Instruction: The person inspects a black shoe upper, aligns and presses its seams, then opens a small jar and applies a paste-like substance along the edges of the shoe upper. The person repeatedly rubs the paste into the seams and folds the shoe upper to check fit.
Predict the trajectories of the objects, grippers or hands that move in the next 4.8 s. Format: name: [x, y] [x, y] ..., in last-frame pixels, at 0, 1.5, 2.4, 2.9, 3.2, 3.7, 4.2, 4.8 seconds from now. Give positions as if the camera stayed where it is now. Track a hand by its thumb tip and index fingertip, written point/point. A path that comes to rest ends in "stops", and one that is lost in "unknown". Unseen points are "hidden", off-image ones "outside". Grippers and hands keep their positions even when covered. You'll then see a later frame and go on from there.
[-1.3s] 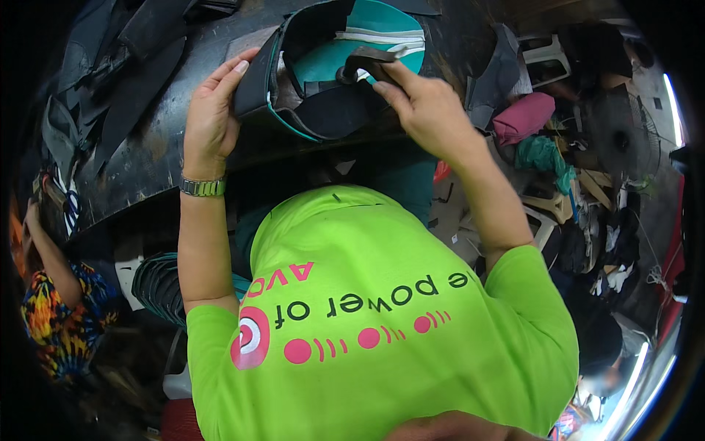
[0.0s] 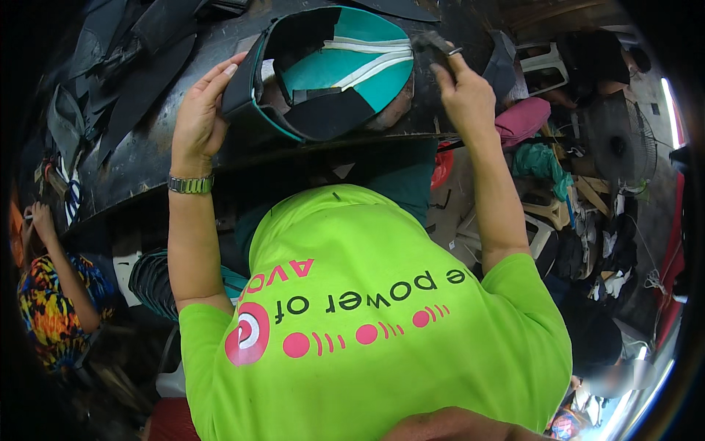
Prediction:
assembled black and teal shoe upper: [322, 73] [334, 106] [339, 106] [318, 103] [318, 105] [323, 98] [398, 31] outside
wooden-handled hammer: [446, 53] [456, 71] stops
black and teal three-lobed toe panel: [402, 8] [402, 8] [402, 8] [402, 8] [402, 8] [402, 8] [402, 8] outside
left hand: [228, 69]/[243, 57] [261, 84]/[296, 75] [275, 111]/[251, 62] [234, 100]/[259, 86] [250, 100]/[262, 81] [254, 93]/[258, 77] [270, 107]/[267, 96] [275, 102]/[263, 74]
right hand: [434, 67]/[440, 46] [395, 86]/[363, 83] [407, 124]/[370, 88] [379, 95]/[356, 75] [369, 90]/[348, 69] [360, 90]/[345, 60] outside outside

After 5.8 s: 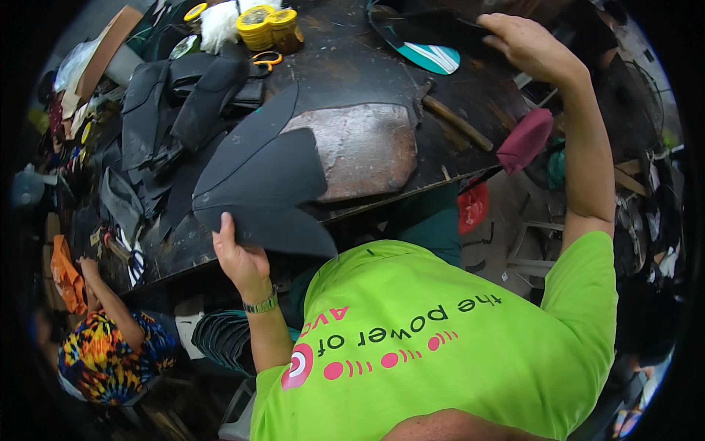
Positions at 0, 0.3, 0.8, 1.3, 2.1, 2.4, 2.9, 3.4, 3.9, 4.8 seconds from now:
black and teal three-lobed toe panel: [259, 185] [233, 196] [366, 116] [423, 158] [429, 182] [440, 220] [406, 214] [410, 200] [407, 192] [404, 213]
long black heel and side panel: [457, 33] [326, 182] [326, 182] [263, 126] [341, 105] [304, 126] [300, 127] [298, 127] [298, 127] [304, 133]
left hand: [221, 217]/[218, 200] [205, 245]/[210, 219] [361, 192]/[359, 173] [324, 130]/[309, 115] [316, 130]/[329, 88] [302, 145]/[327, 145] [339, 209]/[352, 179] [368, 194]/[355, 179] [362, 189]/[352, 177] [371, 198]/[370, 200]
right hand: [486, 38]/[478, 24] [285, 174]/[258, 136] [424, 104]/[416, 76] [424, 141]/[404, 91] [438, 159]/[417, 139] [458, 174]/[442, 162] [400, 172]/[388, 157] [390, 171]/[384, 150] [386, 166]/[381, 147] [394, 191]/[383, 174]

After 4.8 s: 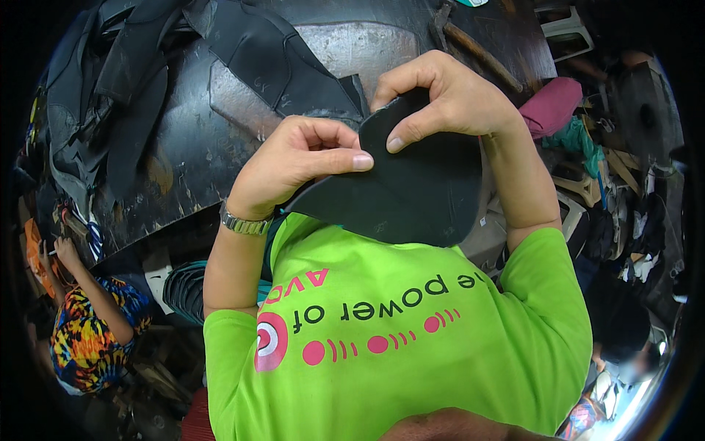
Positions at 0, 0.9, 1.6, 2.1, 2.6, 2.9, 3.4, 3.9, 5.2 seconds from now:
black and teal three-lobed toe panel: [405, 185] [439, 175] [407, 136] stops
left hand: [363, 159]/[360, 158] [385, 209]/[392, 158] [348, 133]/[336, 122] [347, 128]/[338, 119] [347, 122]/[343, 114] [350, 123]/[343, 112] [356, 132]/[342, 110] [360, 138]/[341, 114] [351, 125]/[343, 113]
right hand: [395, 154]/[382, 127] [426, 118]/[415, 93] [379, 101]/[373, 75] [378, 101]/[373, 73] [378, 102]/[366, 71] [378, 103]/[370, 72] [387, 102]/[380, 78] [416, 124]/[406, 99] [373, 93]/[372, 78]

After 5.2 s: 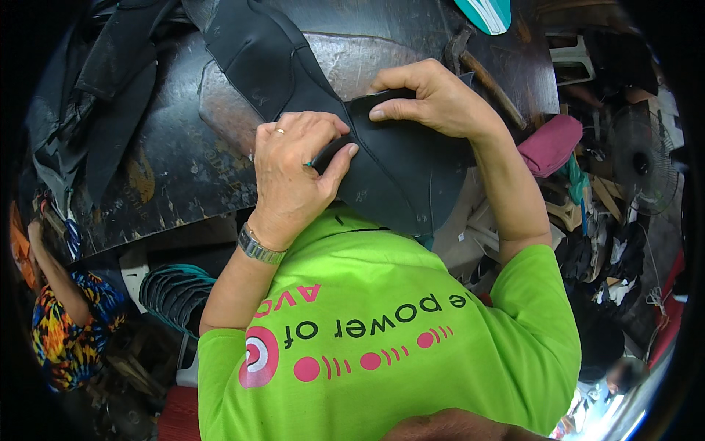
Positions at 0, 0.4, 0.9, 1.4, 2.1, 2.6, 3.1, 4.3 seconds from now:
black and teal three-lobed toe panel: [399, 168] [404, 167] [403, 171] [400, 173] [400, 165] [406, 175] [400, 167] [376, 200]
long black heel and side panel: [264, 61] [265, 58] [273, 51] [273, 52] [269, 50] [277, 54] [278, 54] [303, 77]
left hand: [347, 149]/[340, 136] [348, 148]/[341, 134] [346, 149]/[340, 133] [348, 148]/[340, 132] [346, 146]/[340, 126] [347, 148]/[341, 130] [344, 144]/[340, 126] [328, 174]/[310, 159]
right hand: [374, 117]/[374, 99] [371, 111]/[368, 98] [365, 111]/[367, 100] [365, 115]/[376, 94] [367, 104]/[361, 84] [361, 104]/[356, 90] [353, 91]/[364, 52] [364, 189]/[362, 139]

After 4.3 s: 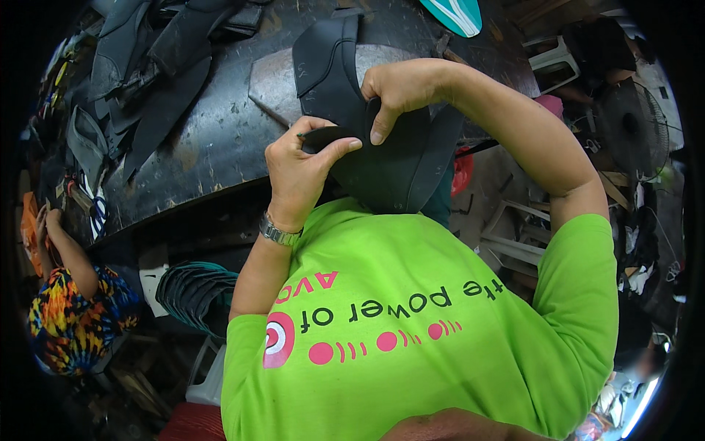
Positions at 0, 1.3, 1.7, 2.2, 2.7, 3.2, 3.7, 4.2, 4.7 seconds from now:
wooden-handled hammer: [449, 53] [449, 53] [449, 53] [459, 68] [459, 59] [374, 63] [360, 103] [409, 90] [375, 106]
black and teal three-lobed toe panel: [391, 162] [376, 166] [379, 166] [367, 145] [369, 144] [363, 147] stops
long black heel and side panel: [331, 68] [315, 77] [309, 78] [298, 46] [299, 48] [299, 50] [301, 52] [303, 57] [303, 60]
left hand: [351, 140]/[336, 131] [307, 135]/[293, 135] [305, 129]/[293, 124] [300, 91]/[291, 79] [298, 90]/[286, 77] [298, 91]/[280, 84] [301, 89]/[287, 76] stops
right hand: [380, 149]/[376, 120] [360, 157]/[375, 133] [352, 152]/[375, 131] [431, 66]/[436, 41] [455, 62]/[456, 48] [382, 84]/[374, 64] [379, 110]/[374, 84] [386, 123]/[383, 101] [382, 122]/[378, 99]

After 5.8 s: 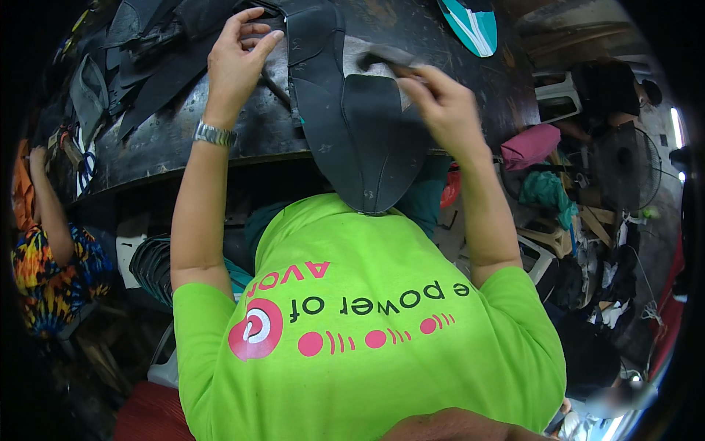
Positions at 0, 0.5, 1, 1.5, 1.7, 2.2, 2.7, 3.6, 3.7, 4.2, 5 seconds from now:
wooden-handled hammer: [403, 73] [471, 78] [472, 89] [473, 101] stops
black and teal three-lobed toe panel: [366, 141] [377, 150] [376, 232] [392, 191] [388, 183] [359, 162] [360, 185] [362, 153] [362, 152] [356, 156] [353, 171]
long black heel and side panel: [314, 39] [301, 42] [333, 46] [312, 59] [290, 49] [289, 64] [320, 60] [310, 67] [311, 66] [308, 68] [304, 82]
left hand: [286, 36]/[272, 16] [408, 104]/[389, 81] [429, 215]/[412, 189] [405, 163]/[385, 149] [393, 144]/[373, 134] [319, 61]/[319, 86] [338, 74]/[342, 78] [350, 91]/[345, 111] [354, 92]/[349, 113] [353, 101]/[347, 110] [344, 136]/[327, 126]
right hand: [403, 83]/[405, 70] [456, 75]/[470, 60] [435, 12]/[416, 15] [386, 31]/[389, 14] [374, 16]/[368, 6] [371, 114]/[370, 78] [384, 181]/[366, 162] [372, 147]/[368, 122] [371, 145]/[367, 122] [366, 145]/[362, 122] [357, 149]/[368, 134]

